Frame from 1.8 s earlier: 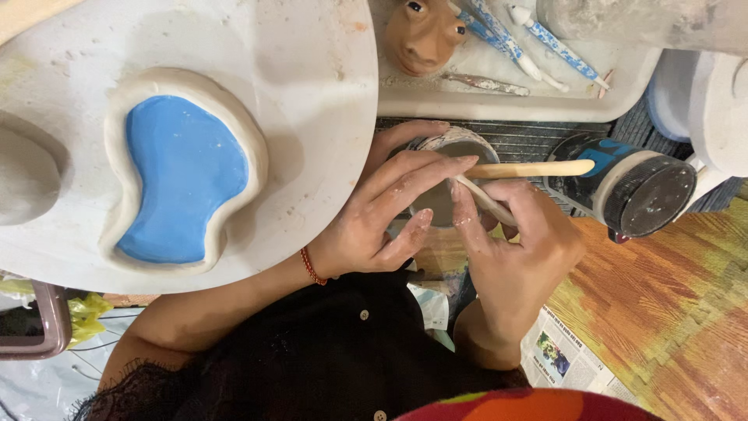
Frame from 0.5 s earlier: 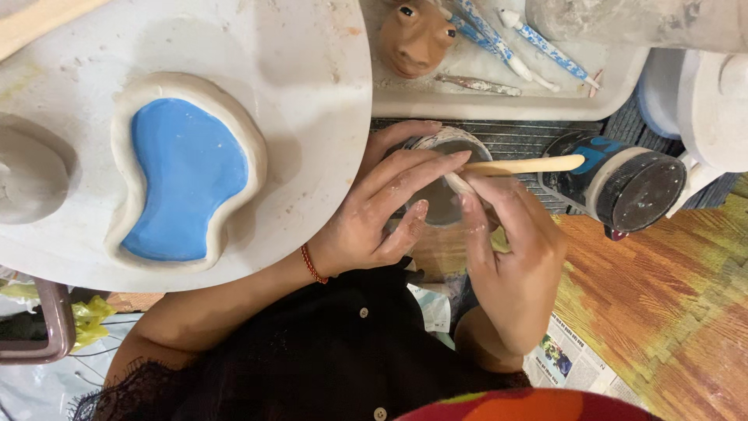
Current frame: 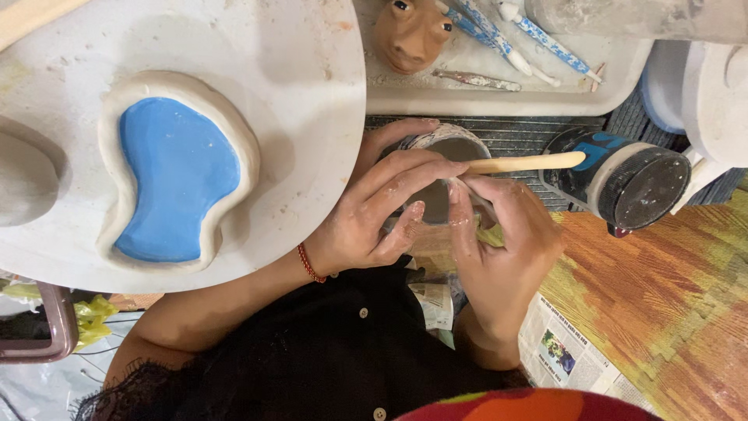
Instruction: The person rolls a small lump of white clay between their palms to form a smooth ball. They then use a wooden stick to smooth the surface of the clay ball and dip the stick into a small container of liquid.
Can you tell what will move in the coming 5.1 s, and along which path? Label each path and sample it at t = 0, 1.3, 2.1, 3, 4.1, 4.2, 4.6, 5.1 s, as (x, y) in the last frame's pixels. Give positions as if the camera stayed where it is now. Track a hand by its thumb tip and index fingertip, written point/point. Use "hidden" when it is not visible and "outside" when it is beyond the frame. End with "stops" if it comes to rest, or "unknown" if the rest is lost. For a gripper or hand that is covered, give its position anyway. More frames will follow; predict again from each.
flat wooden sculpting tool: (475, 196) (481, 200) (467, 196) (473, 197) (459, 198) (460, 199) (470, 204) (469, 203)
left hand: (426, 199)/(458, 164) (442, 197)/(461, 166) (428, 177)/(453, 132) (425, 212)/(445, 135) (420, 186)/(448, 129) (429, 183)/(450, 129) (424, 181)/(451, 130) (426, 176)/(451, 131)
right hand: (452, 186)/(466, 177) (452, 190)/(469, 178) (479, 222)/(473, 183) (446, 187)/(488, 193) (476, 224)/(464, 183) (472, 222)/(465, 183) (465, 207)/(470, 183) (448, 195)/(466, 187)

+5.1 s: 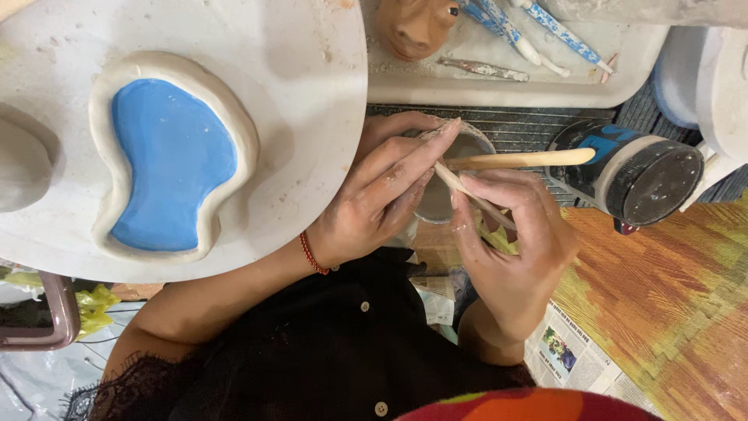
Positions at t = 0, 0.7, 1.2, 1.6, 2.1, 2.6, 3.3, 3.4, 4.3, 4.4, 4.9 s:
left hand: (430, 169)/(457, 121) (427, 167)/(453, 119) (429, 173)/(455, 152) (427, 171)/(442, 161) (426, 174)/(448, 164) (426, 179)/(449, 169) (424, 179)/(448, 173) (424, 179)/(447, 173) (424, 174)/(445, 168) (425, 177)/(445, 170) (419, 167)/(445, 160)
right hand: (453, 188)/(472, 180) (446, 198)/(477, 175) (483, 212)/(481, 182) (480, 212)/(474, 180) (473, 203)/(478, 176) (465, 198)/(478, 177) (449, 195)/(473, 181) (447, 193)/(474, 183) (467, 198)/(478, 174) (458, 195)/(477, 172) (485, 210)/(487, 174)

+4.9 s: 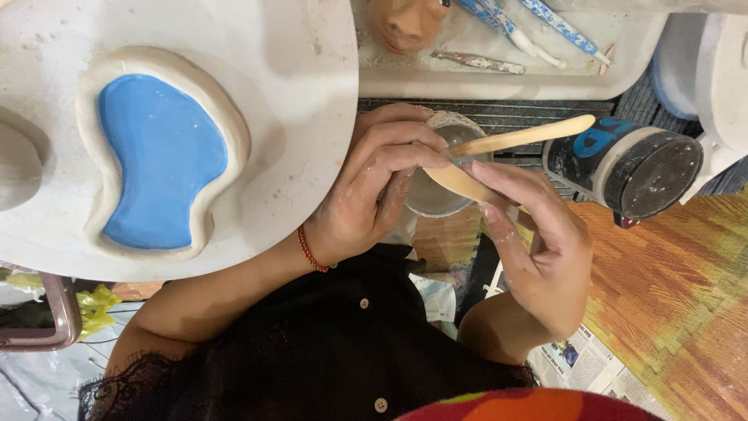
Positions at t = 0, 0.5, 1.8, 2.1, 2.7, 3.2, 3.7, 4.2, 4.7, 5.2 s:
flat wooden sculpting tool: (471, 187) (476, 187) (471, 186) (468, 184) (465, 180) (468, 182) (468, 181) (470, 179) (461, 177) (458, 179)
left hand: (416, 164)/(441, 155) (417, 166)/(442, 160) (416, 160)/(435, 156) (417, 163)/(437, 156) (426, 165)/(441, 144) (423, 167)/(437, 150) (417, 163)/(437, 150) (407, 172)/(432, 169) (411, 172)/(395, 198) (412, 176)/(401, 186)
right hand: (483, 207)/(485, 170) (469, 197)/(500, 172) (474, 202)/(494, 168) (477, 200)/(497, 163) (482, 195)/(485, 174) (482, 204)/(483, 170) (494, 200)/(504, 187) (479, 183)/(529, 202) (467, 178)/(514, 214) (484, 199)/(516, 198)

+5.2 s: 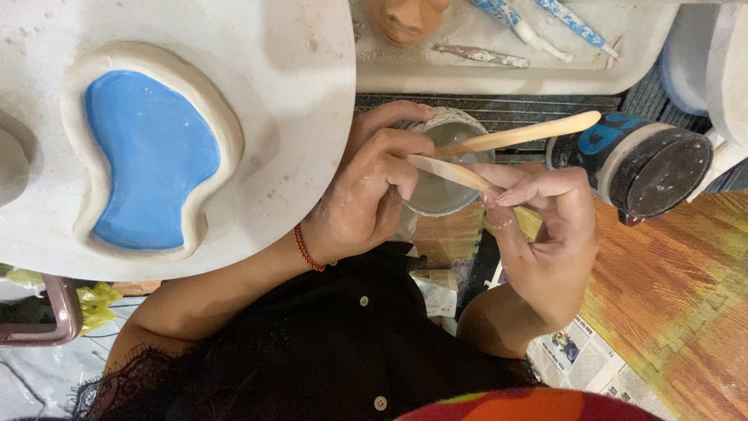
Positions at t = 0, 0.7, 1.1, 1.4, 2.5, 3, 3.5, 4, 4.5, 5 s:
flat wooden sculpting tool: (460, 175) (464, 177) (465, 183) (476, 182) (479, 182) (481, 185) (472, 177) (465, 175) (463, 174) (459, 177)
left hand: (414, 172)/(402, 183) (411, 169)/(394, 187) (421, 173)/(409, 169) (433, 167)/(442, 151) (431, 177)/(441, 171) (433, 180)/(441, 171) (432, 167)/(439, 159) (426, 169)/(437, 162) (428, 171)/(437, 162) (420, 167)/(426, 158)
right hand: (486, 196)/(519, 195) (454, 178)/(520, 197) (466, 192)/(486, 163) (492, 197)/(503, 178) (464, 181)/(498, 182) (452, 182)/(494, 178) (486, 182)/(487, 172) (471, 171)/(478, 166) (454, 171)/(477, 168) (471, 187)/(471, 167)

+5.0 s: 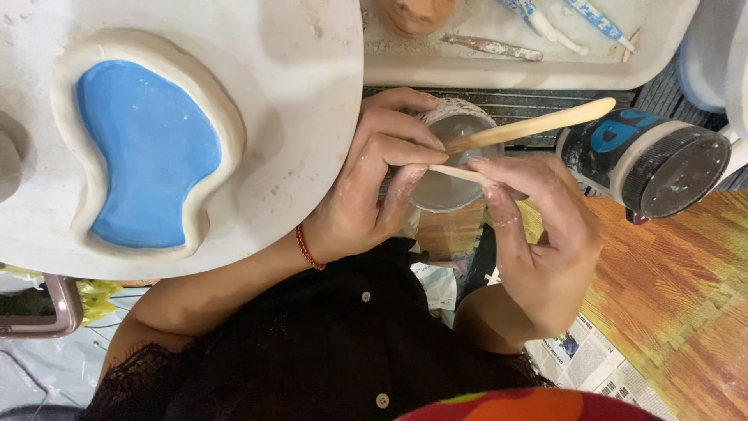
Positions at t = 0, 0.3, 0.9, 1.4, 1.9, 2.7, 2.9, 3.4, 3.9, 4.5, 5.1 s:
right hand: (484, 186)/(485, 166) (482, 177)/(484, 169) (457, 173)/(483, 169) (476, 180)/(482, 164) (473, 187)/(481, 166) (450, 176)/(480, 174) (474, 194)/(487, 155) (459, 181)/(474, 167) (470, 186)/(471, 160) (456, 178)/(471, 167) (468, 193)/(474, 169)

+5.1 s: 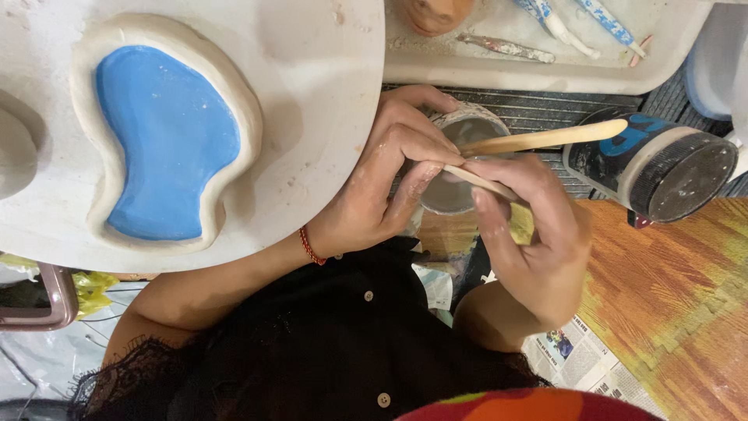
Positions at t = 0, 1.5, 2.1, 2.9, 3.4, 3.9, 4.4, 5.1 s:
flat wooden sculpting tool: (483, 182) (501, 184) (507, 192) (501, 186) (502, 191) (491, 194) (499, 197) (487, 195)
left hand: (446, 163)/(455, 155) (456, 189)/(482, 158) (440, 191)/(478, 154) (440, 189)/(476, 153) (438, 195)/(476, 159) (435, 194)/(472, 162) (430, 197)/(474, 163) (459, 212)/(475, 176)
right hand: (478, 192)/(485, 168) (481, 181)/(503, 170) (476, 177)/(493, 175) (482, 180)/(491, 169) (471, 180)/(488, 177) (475, 195)/(486, 179) (468, 191)/(492, 182) (494, 182)/(479, 181)

